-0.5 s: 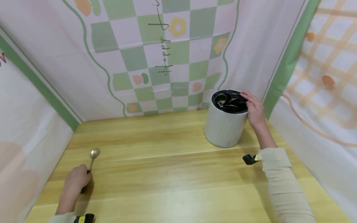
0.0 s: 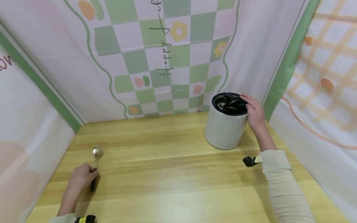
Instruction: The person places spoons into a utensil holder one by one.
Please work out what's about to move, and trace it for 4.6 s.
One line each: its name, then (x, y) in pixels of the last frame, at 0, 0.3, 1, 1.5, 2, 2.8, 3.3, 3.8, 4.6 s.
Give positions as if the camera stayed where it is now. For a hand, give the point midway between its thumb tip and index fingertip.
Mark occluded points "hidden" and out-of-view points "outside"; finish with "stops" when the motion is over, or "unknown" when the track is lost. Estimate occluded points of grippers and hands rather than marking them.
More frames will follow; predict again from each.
gold spoon with dark green handle: (96, 168) (104, 160) (125, 150) (136, 143) (154, 132) (177, 115) (190, 102) (202, 88) (216, 84)
left hand: (103, 174) (112, 166) (132, 155) (145, 149) (162, 138) (186, 121) (198, 107) (211, 93) (225, 89)

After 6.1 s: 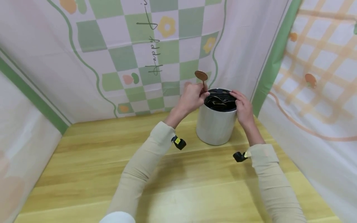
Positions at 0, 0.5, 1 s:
gold spoon with dark green handle: (205, 90) (211, 102) (211, 102)
left hand: (216, 93) (213, 96) (194, 110)

